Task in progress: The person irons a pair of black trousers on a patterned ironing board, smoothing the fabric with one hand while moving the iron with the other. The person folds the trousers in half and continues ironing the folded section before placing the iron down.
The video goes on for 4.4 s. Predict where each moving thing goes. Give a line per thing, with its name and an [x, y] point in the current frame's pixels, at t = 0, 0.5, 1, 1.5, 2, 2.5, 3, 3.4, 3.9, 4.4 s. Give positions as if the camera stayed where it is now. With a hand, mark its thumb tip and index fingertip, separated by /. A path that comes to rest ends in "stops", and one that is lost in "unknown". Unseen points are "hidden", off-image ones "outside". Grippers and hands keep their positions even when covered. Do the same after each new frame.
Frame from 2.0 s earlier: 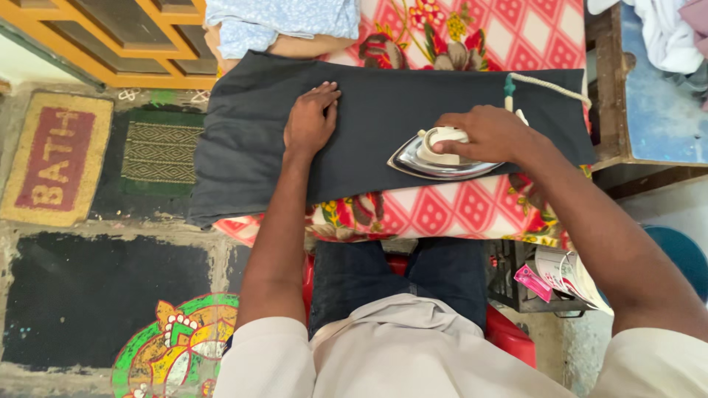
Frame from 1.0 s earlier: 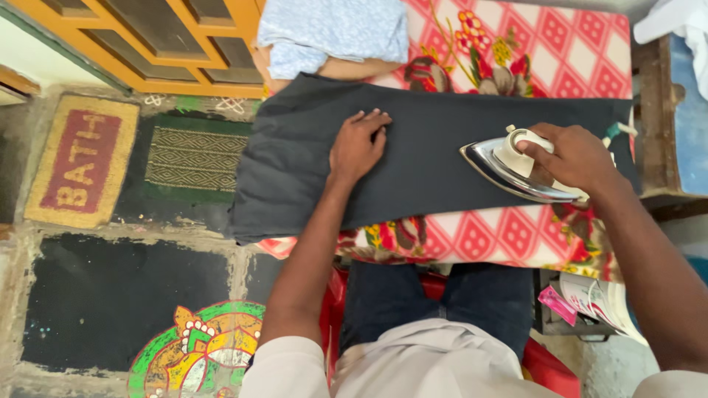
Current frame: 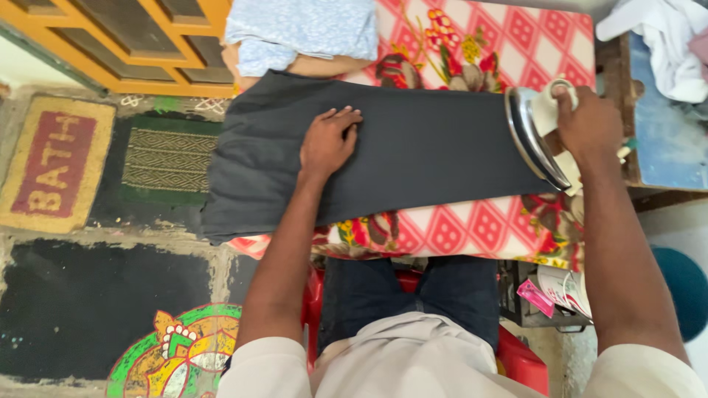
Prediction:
cream and chrome iron: [544, 137] [540, 165] [443, 175] [428, 177] [559, 166] [568, 168] [570, 152] [596, 94] [575, 26] [562, 35]
left hand: [353, 125]/[359, 119] [353, 124]/[358, 109] [352, 123]/[355, 107] [353, 124]/[357, 109] [357, 122]/[362, 106] [445, 160]/[450, 132] [478, 175]/[481, 143] [477, 178]/[481, 146] [477, 173]/[480, 141] [477, 172]/[478, 143]
right hand: [559, 88]/[573, 96] [531, 150]/[538, 141] [424, 164]/[433, 148] [405, 166]/[415, 150] [556, 138]/[565, 134] [566, 133]/[561, 134] [586, 106]/[597, 102] [621, 47]/[616, 47] [652, 25]/[605, 31] [570, 121]/[589, 107]

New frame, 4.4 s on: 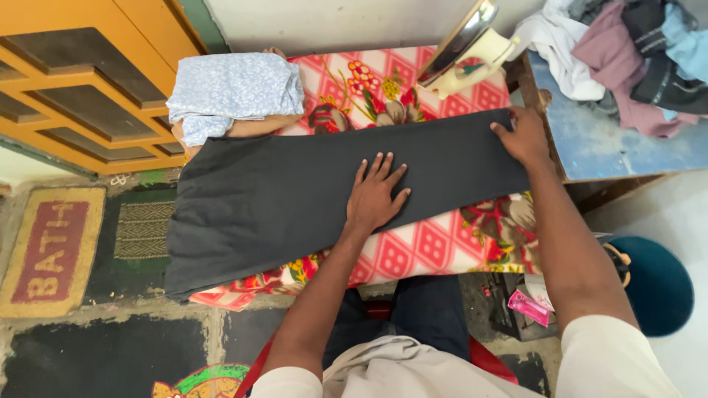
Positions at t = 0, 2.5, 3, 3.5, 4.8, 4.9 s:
black trousers: [337, 190] [363, 190] [379, 186] [368, 192] [359, 194] [359, 194]
left hand: [407, 192]/[403, 166] [150, 233]/[160, 233] [162, 201]/[162, 203] [153, 207]/[156, 211] [247, 195]/[226, 171] [251, 198]/[226, 174]
right hand: [494, 128]/[509, 112] [574, 153]/[583, 151] unknown

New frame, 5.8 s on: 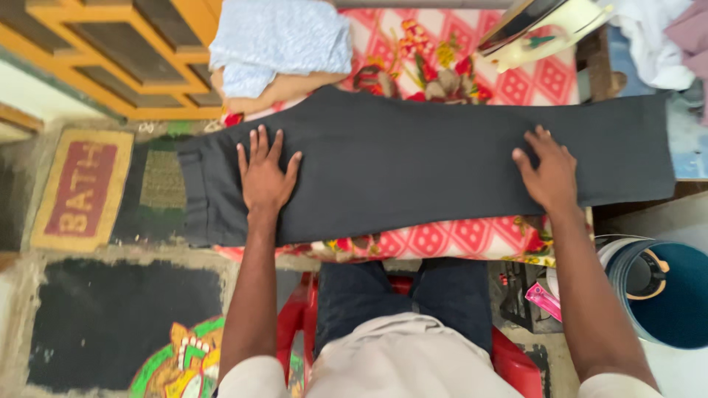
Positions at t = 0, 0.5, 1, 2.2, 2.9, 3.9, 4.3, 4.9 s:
cream and chrome iron: [542, 31] [527, 22] [474, 167] [389, 123] [499, 130] [379, 144] [382, 166] [438, 177]
right hand: [518, 155]/[531, 135] [529, 25]/[543, 8] [460, 173]/[472, 138] [362, 115]/[373, 73] [478, 114]/[507, 82] [339, 139]/[356, 105] [347, 160]/[357, 147] [413, 174]/[421, 157]

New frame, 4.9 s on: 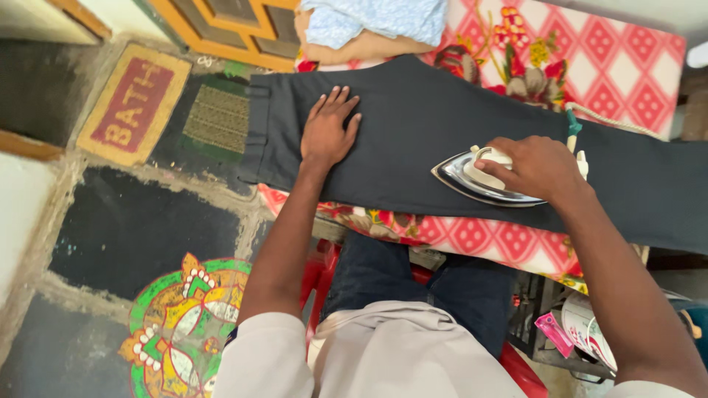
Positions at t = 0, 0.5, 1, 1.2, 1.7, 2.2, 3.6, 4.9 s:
cream and chrome iron: [500, 176] [579, 185] [540, 161] [502, 140] [473, 117] [591, 160] [461, 187] [572, 204]
left hand: [357, 116]/[356, 96] [361, 117]/[359, 97] [365, 115]/[362, 96] [365, 115]/[362, 96] [362, 113]/[362, 92] [363, 118]/[362, 96] [383, 212]/[387, 202] [482, 244]/[489, 220]
right hand: [481, 165]/[492, 150] [566, 157]/[578, 149] [519, 131]/[531, 126] [475, 108]/[489, 103] [452, 77]/[470, 73] [592, 107]/[609, 111] [429, 169]/[443, 159] [556, 201]/[579, 170]

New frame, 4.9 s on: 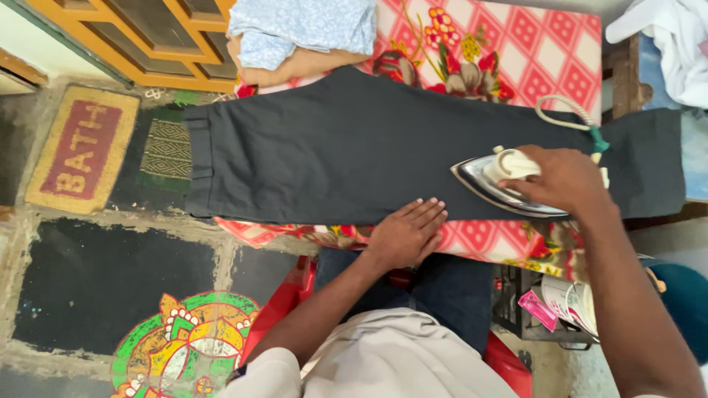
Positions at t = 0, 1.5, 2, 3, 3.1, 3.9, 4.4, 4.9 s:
cream and chrome iron: [518, 182] [436, 151] [405, 110] [513, 149] [519, 147] [537, 164] [538, 149] [464, 150]
left hand: [440, 236]/[444, 212] [356, 126]/[352, 101] [354, 133]/[354, 115] [356, 135]/[358, 118] [355, 135]/[358, 118] [354, 136]/[357, 120] [350, 128]/[356, 116] [299, 112]/[308, 101]
right hand: [501, 183]/[518, 148] [415, 148]/[433, 122] [374, 89]/[392, 58] [496, 126]/[517, 104] [500, 117]/[526, 98] [520, 148]/[536, 122] [522, 125]/[549, 108] [443, 143]/[456, 108]

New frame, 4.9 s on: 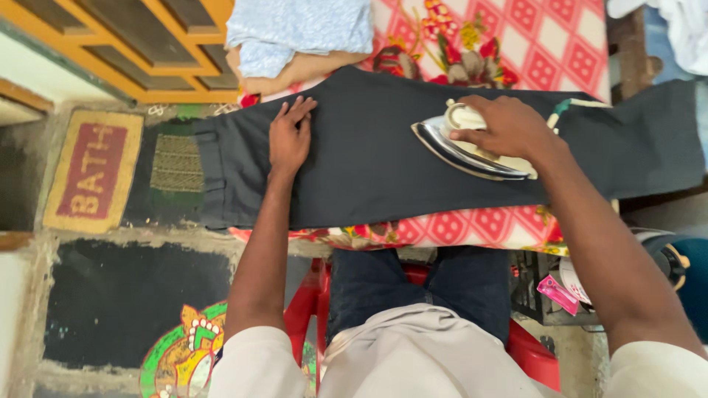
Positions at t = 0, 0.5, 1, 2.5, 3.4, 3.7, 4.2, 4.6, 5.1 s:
cream and chrome iron: [473, 144] [391, 123] [440, 187] [422, 131] [415, 164] [411, 136] [460, 120] [556, 127] [562, 166]
right hand: [453, 137]/[463, 102] [352, 107]/[377, 85] [416, 200]/[416, 169] [391, 108]/[412, 87] [387, 172]/[396, 147] [373, 120]/[401, 102] [433, 85]/[464, 75] [544, 81]/[580, 82] [543, 156]/[561, 135]

